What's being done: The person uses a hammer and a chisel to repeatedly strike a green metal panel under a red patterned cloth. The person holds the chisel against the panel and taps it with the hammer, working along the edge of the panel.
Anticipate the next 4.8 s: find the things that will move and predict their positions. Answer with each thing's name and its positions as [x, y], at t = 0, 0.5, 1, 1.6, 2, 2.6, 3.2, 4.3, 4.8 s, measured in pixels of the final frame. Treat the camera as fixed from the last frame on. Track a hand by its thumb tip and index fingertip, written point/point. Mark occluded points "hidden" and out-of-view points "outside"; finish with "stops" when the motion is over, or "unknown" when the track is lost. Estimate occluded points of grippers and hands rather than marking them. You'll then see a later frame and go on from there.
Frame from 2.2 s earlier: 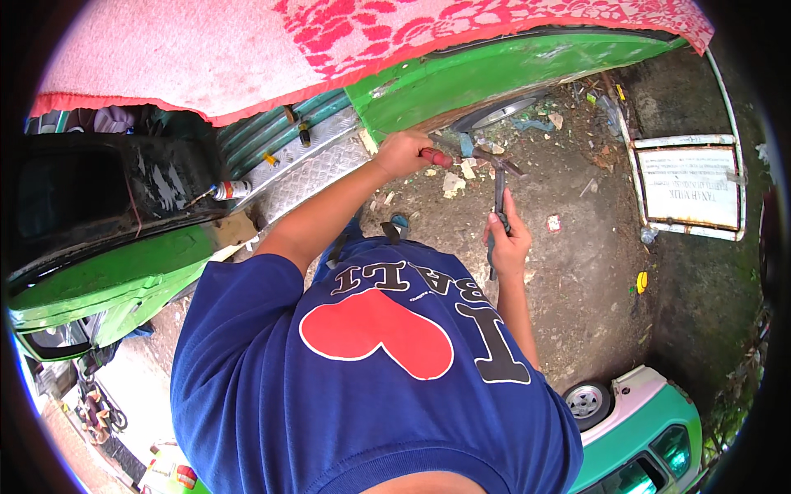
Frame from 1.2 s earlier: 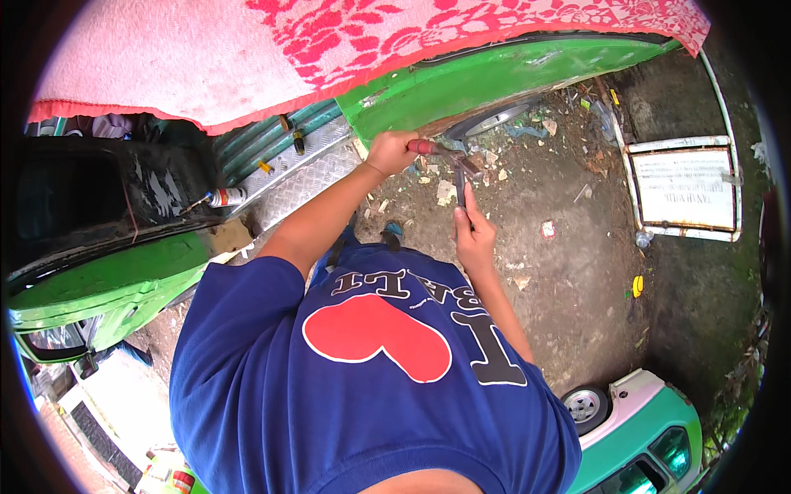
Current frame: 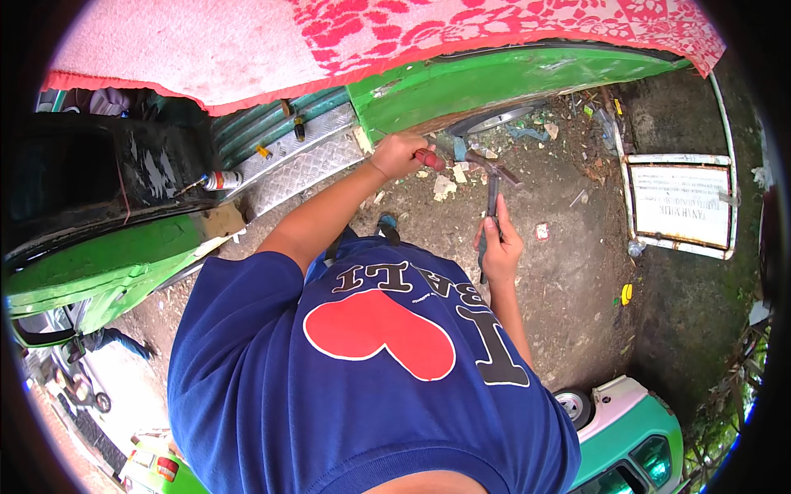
hammer with grey grip: [491, 203] [487, 205] [461, 218] [479, 215] [466, 219] [475, 222] [480, 223] [448, 214] [454, 221]
red-handled chisel: [418, 154] [421, 160] [415, 163] [415, 153] [363, 165] [403, 172] [401, 166] [391, 159] [394, 165]
left hand: [434, 154]/[419, 155] [425, 164]/[426, 160] [427, 163]/[419, 163] [418, 158]/[422, 154] [364, 167]/[369, 162] [410, 176]/[412, 173] [419, 166]/[399, 164] [406, 158]/[393, 158] [413, 163]/[395, 164]
right hand: [486, 221]/[497, 195] [481, 223]/[491, 198] [458, 231]/[465, 207] [464, 229]/[477, 205] [459, 236]/[470, 211] [462, 242]/[483, 218] [471, 240]/[487, 216] [440, 231]/[452, 207] [446, 238]/[459, 214]

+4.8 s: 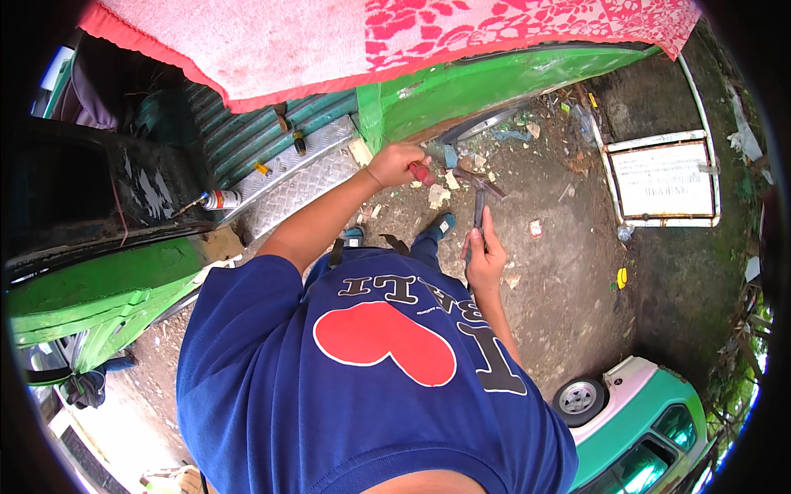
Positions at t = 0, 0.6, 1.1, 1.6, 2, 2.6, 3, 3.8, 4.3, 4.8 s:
hammer with grey grip: [478, 214] [469, 209] [480, 215] [484, 221] [486, 222] [486, 225] [484, 222] [484, 226] [464, 207] [486, 215]
red-handled chisel: [413, 167] [416, 158] [408, 165] [414, 162] [415, 151] [424, 161] [424, 166] [426, 171] [415, 152] [421, 173]
left hand: [431, 164]/[413, 166] [426, 159]/[423, 157] [425, 163]/[410, 166] [433, 158]/[414, 162] [431, 155]/[420, 156] [438, 161]/[428, 162] [438, 166]/[428, 167] [441, 169]/[425, 170] [429, 151]/[414, 155] [438, 169]/[422, 169]

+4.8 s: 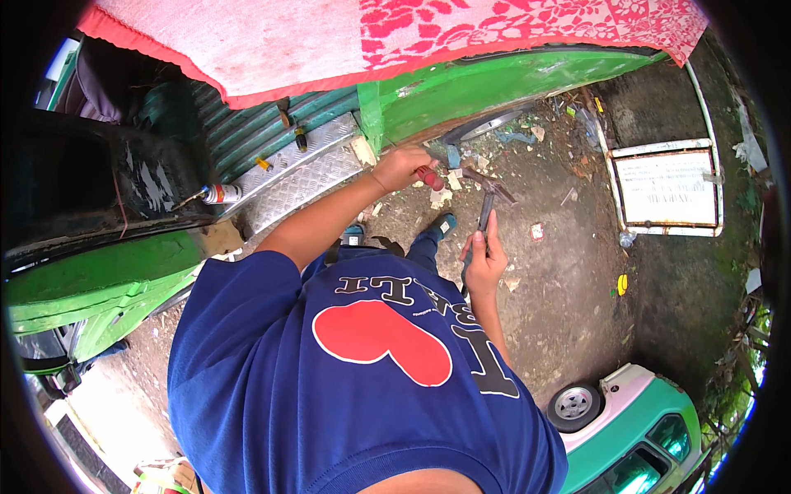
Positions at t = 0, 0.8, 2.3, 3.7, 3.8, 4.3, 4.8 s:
hammer with grey grip: [484, 216] [488, 219] [512, 212] [533, 134] [552, 135] [552, 135] [528, 139]
red-handled chisel: [420, 172] [419, 166] [474, 114] [468, 94] stops
left hand: [438, 168]/[421, 168] [437, 162]/[418, 162] [479, 124]/[476, 117] [476, 99]/[471, 95] stops
right hand: [476, 233]/[488, 210] [479, 238]/[493, 215] [504, 228]/[519, 205] [544, 137]/[546, 117] [556, 135]/[557, 117] [556, 135]/[556, 116] [536, 137]/[533, 118]

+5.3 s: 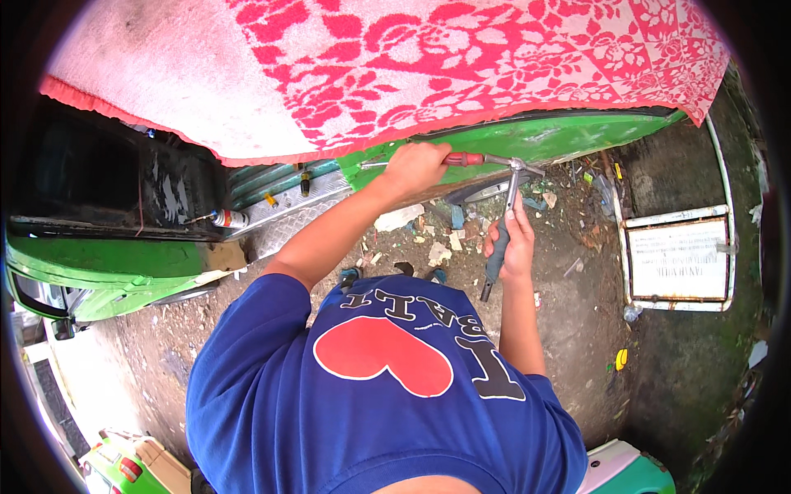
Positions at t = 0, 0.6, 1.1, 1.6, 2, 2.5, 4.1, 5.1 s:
hammer with grey grip: [508, 210] [520, 205] [520, 206] [489, 203] [527, 209] [533, 206] [483, 250] [486, 301]
red-handled chisel: [438, 159] [436, 160] [438, 159] [437, 152] [439, 156] [439, 157] [400, 218] [421, 208]
left hand: [444, 164]/[439, 160] [442, 163]/[439, 159] [444, 162]/[440, 157] [443, 156]/[439, 151] [443, 160]/[440, 156] [442, 162]/[439, 158] [408, 224]/[398, 215] [424, 216]/[419, 208]
right hand: [513, 211]/[517, 189] [523, 206]/[530, 184] [522, 203]/[532, 184] [490, 203]/[498, 183] [520, 207]/[515, 187] [538, 204]/[532, 182] [486, 253]/[487, 231] [483, 306]/[480, 291]

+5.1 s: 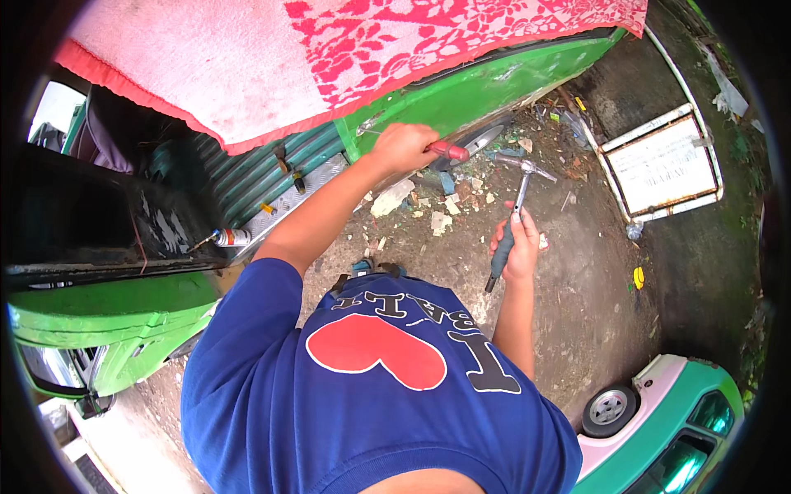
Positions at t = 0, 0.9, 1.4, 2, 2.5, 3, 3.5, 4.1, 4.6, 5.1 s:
hammer with grey grip: [515, 210] [515, 193] [515, 169] [504, 166] [524, 165] [518, 151] [506, 141] [515, 152] stops
red-handled chisel: [430, 146] [432, 117] [435, 121] [435, 120] [434, 118] [432, 109] stops
left hand: [436, 151]/[428, 148] [438, 124]/[432, 119] [440, 128]/[433, 125] [438, 128]/[433, 126] [438, 123]/[433, 122] [441, 114]/[432, 114] stops
right hand: [515, 214]/[506, 204] [515, 195]/[509, 181] [515, 167]/[520, 150] [510, 166]/[516, 149] [520, 162]/[526, 147] [513, 144]/[518, 130] [508, 135]/[513, 122] [509, 150]/[515, 135] stops

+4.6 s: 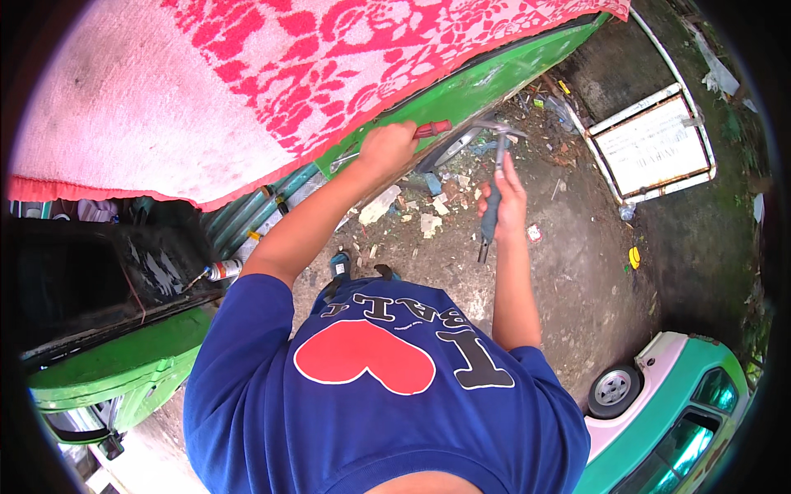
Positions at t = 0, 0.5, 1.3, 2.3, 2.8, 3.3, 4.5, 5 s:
red-handled chisel: [408, 136] [410, 135] [408, 128] [409, 132] [411, 132] [409, 130] [409, 144] [421, 154]
left hand: [415, 138]/[408, 136] [417, 138]/[410, 136] [416, 132]/[408, 128] [419, 140]/[413, 133] [421, 138]/[415, 133] [420, 137]/[412, 132] [424, 149]/[412, 145] [427, 163]/[425, 156]

